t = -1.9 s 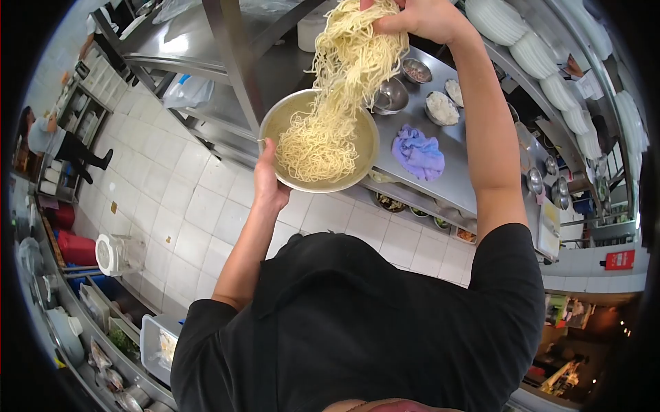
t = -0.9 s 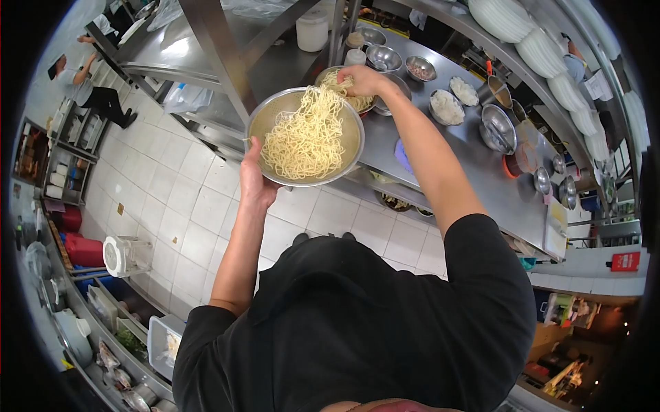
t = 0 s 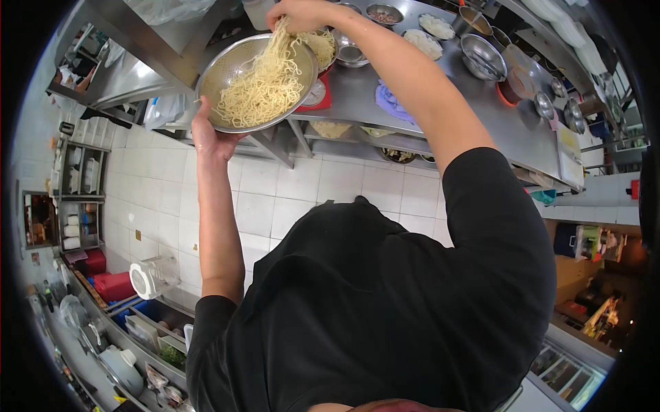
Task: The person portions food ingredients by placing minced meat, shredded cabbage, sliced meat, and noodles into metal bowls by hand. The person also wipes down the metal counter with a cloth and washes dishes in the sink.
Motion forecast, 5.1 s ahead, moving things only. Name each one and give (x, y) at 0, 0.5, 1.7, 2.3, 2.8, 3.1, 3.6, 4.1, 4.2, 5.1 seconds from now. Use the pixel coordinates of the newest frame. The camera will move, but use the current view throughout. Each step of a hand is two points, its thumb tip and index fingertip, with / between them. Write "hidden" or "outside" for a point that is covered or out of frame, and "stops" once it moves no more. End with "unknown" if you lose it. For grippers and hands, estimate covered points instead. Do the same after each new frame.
large steel colander bowl: (257, 84) (256, 88) (256, 77) (254, 93) (256, 109) (254, 111) (254, 110) (255, 109) (255, 104) (255, 98)
bunch of yellow noodles: (270, 74) (272, 77) (282, 79) (295, 52) (298, 58) (302, 55) (302, 54) (306, 48) stops
left hand: (206, 98)/(225, 92) (205, 101)/(226, 96) (206, 91)/(230, 87) (210, 107)/(224, 104) (215, 132)/(233, 126) (210, 134)/(227, 127) (208, 131)/(225, 125) (208, 129)/(226, 123) (209, 124)/(225, 119) (205, 116)/(226, 110)
right hand: (287, 29)/(274, 28) (310, 41)/(290, 33) (292, 68)/(268, 71) (303, 44)/(284, 33) (304, 60)/(274, 41) (302, 62)/(272, 40) (303, 62)/(281, 43) (295, 35)/(285, 28) (291, 24)/(282, 19) (290, 36)/(260, 31)

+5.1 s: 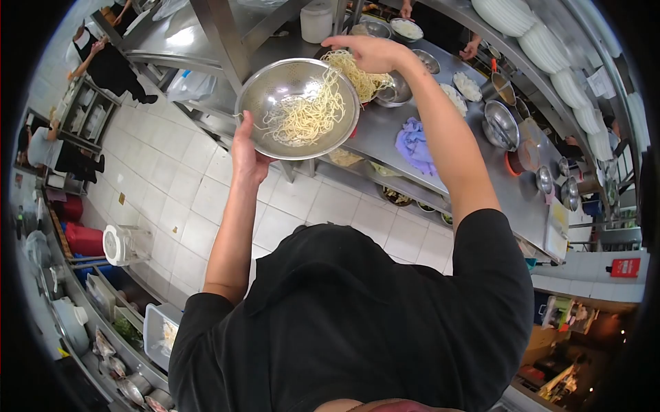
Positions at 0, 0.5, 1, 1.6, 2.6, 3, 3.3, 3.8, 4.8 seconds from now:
large steel colander bowl: (297, 109) (293, 107) (312, 132) (332, 157) (425, 148) stops
bunch of yellow noodles: (356, 76) (356, 76) (356, 76) (356, 76) (356, 76) (347, 71) (341, 67) (384, 54) (469, 121)
small steel portion bowl: (354, 79) (354, 79) (354, 79) (354, 79) (354, 79) (346, 76) (342, 73) (387, 62) (465, 120)
purple cloth: (417, 146) (417, 146) (417, 146) (420, 145) (475, 174) stops
right hand: (348, 62)/(322, 47) (353, 30)/(354, 35) unknown

